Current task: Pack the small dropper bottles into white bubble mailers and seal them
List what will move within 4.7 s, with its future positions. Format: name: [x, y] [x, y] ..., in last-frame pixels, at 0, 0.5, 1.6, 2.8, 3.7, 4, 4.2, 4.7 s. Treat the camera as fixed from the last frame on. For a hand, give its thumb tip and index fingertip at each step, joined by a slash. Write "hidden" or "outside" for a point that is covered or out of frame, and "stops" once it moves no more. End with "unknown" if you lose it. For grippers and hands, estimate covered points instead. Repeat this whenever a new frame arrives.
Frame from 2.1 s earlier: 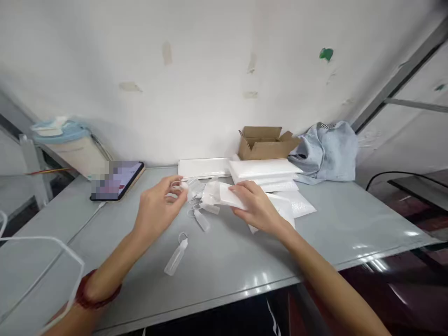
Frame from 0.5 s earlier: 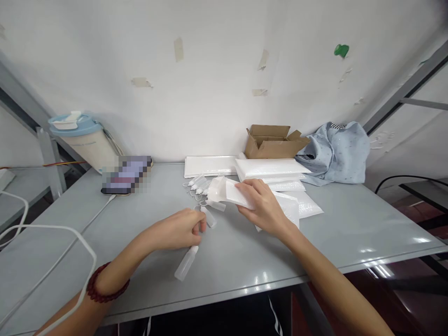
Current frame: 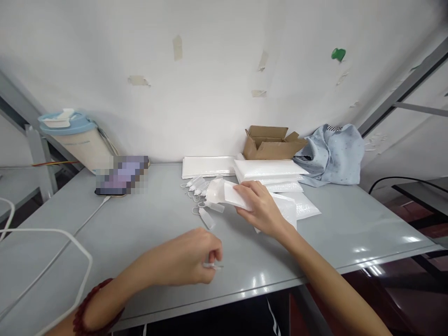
white bubble mailer: [253, 202] [253, 202] [249, 208] [245, 215] [243, 209] [246, 210] [248, 210] [255, 210]
small dropper bottle with key ring: [211, 266] [206, 194] hidden hidden hidden hidden hidden hidden
left hand: [208, 268]/[218, 268] [205, 190]/[204, 193] [215, 202]/[216, 202] [217, 217]/[217, 224] [208, 201]/[206, 188] [211, 198]/[209, 186] [205, 192]/[204, 184] [216, 206]/[224, 202]
right hand: [240, 205]/[233, 190] [241, 206]/[231, 191] [235, 214]/[227, 197] [230, 224]/[219, 205] [231, 216]/[214, 202] [231, 216]/[217, 202] [233, 214]/[218, 199] [235, 211]/[224, 202]

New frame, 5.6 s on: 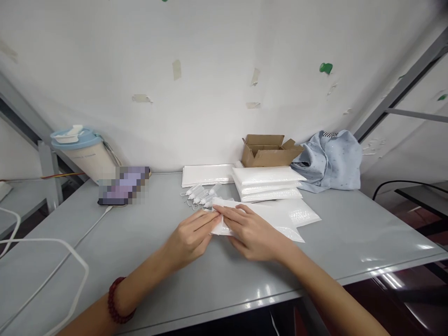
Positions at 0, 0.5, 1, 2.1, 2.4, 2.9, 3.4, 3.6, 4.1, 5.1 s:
white bubble mailer: [253, 220] [261, 228] [265, 229] [287, 203] [288, 210] stops
white bubble mailer: [209, 175] [209, 175] [209, 175] [209, 175] [209, 175] [209, 175] [209, 175] [212, 174] [205, 169] [223, 204]
left hand: [209, 225]/[228, 218] [214, 234]/[229, 229] [216, 235]/[230, 231] [251, 215]/[241, 230] [256, 214]/[256, 229] [262, 215]/[252, 236] [213, 177]/[212, 176] [217, 181]/[215, 177] [201, 172]/[200, 170] unknown
right hand: [231, 237]/[218, 224] [235, 246]/[222, 224] [237, 242]/[220, 211] [274, 185]/[272, 182] [277, 181]/[277, 187] [273, 184]/[282, 197] [254, 195]/[264, 208] [248, 199]/[258, 210] [247, 200]/[254, 210] [250, 208]/[227, 190]

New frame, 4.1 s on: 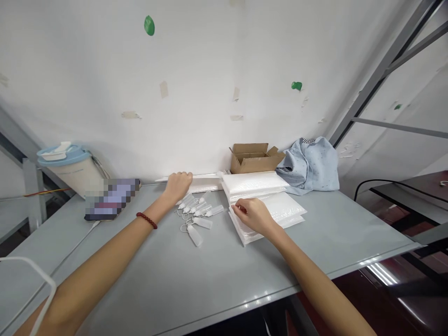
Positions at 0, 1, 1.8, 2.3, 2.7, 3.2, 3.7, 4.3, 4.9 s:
white bubble mailer: [195, 178] [210, 211] [233, 228] [232, 229] [230, 228] [232, 215] [237, 209] [234, 212] [237, 203]
small dropper bottle with key ring: [195, 235] [195, 235] [195, 235] [195, 235] [195, 235] [195, 235] [191, 234] [192, 215] hidden
right hand: [235, 206]/[241, 215] [236, 213]/[213, 198] [221, 250]/[202, 217] [220, 248]/[197, 227] [221, 242]/[205, 220] [238, 221]/[226, 208] [238, 213]/[230, 203] [233, 219]/[225, 206] [233, 211]/[230, 198]

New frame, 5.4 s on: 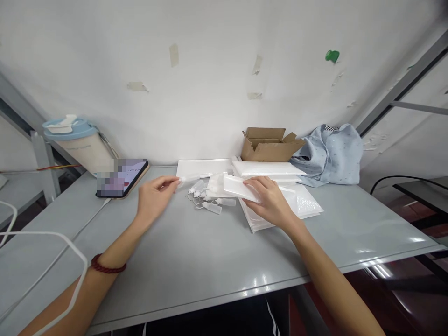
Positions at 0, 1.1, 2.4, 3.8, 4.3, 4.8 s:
white bubble mailer: [253, 189] [246, 207] [250, 191] [243, 215] [245, 210] [237, 221]
left hand: [178, 182]/[180, 181] [205, 213]/[207, 228] [185, 193]/[186, 196] [201, 206]/[210, 215] [207, 206]/[211, 210] [214, 222]/[209, 222]
right hand: [245, 197]/[242, 185] [238, 214]/[228, 202] [244, 199]/[241, 186] [235, 224]/[224, 206] [237, 219]/[227, 197] [231, 230]/[215, 210]

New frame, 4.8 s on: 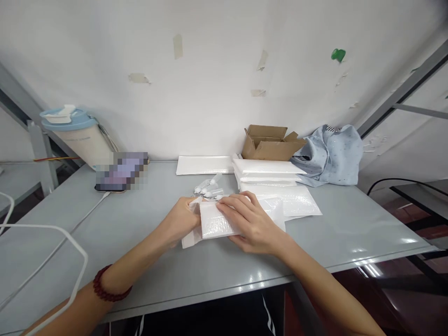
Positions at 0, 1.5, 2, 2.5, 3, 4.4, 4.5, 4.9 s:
white bubble mailer: [238, 217] [250, 201] [249, 203] [247, 201] [242, 204] [244, 207] stops
left hand: [214, 218]/[209, 218] [213, 214]/[229, 205] [207, 197]/[212, 187] [209, 205]/[208, 202] [205, 198]/[201, 205] [210, 210]/[212, 203] [209, 209]/[207, 205] [209, 195]/[214, 200]
right hand: [231, 227]/[216, 206] [242, 205]/[226, 196] [233, 210]/[224, 206] [233, 206]/[225, 205] [233, 207]/[222, 204] [229, 214]/[219, 211] stops

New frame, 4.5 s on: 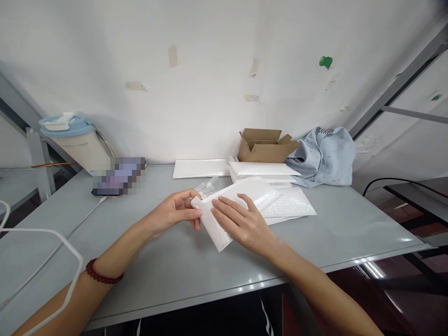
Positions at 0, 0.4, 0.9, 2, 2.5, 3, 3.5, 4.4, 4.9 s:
white bubble mailer: [238, 208] [242, 206] [238, 208] [284, 196] [281, 193] stops
white bubble mailer: [202, 168] [202, 168] [202, 168] [202, 168] [202, 168] [202, 168] [204, 167] [193, 159] [187, 212]
left hand: [203, 211]/[201, 207] [204, 198]/[208, 202] [206, 202]/[205, 203] [252, 194]/[247, 203] [207, 175]/[206, 176] [198, 176]/[199, 177] [197, 174]/[194, 180] [189, 160]/[192, 163] [190, 186]/[193, 188]
right hand: [223, 215]/[214, 213] [226, 214]/[215, 210] [224, 216]/[216, 218] [278, 184]/[272, 181] [270, 187]/[267, 184] [259, 188]/[253, 186] [254, 188]/[251, 189] [249, 189]/[249, 191] [229, 205]/[232, 177]

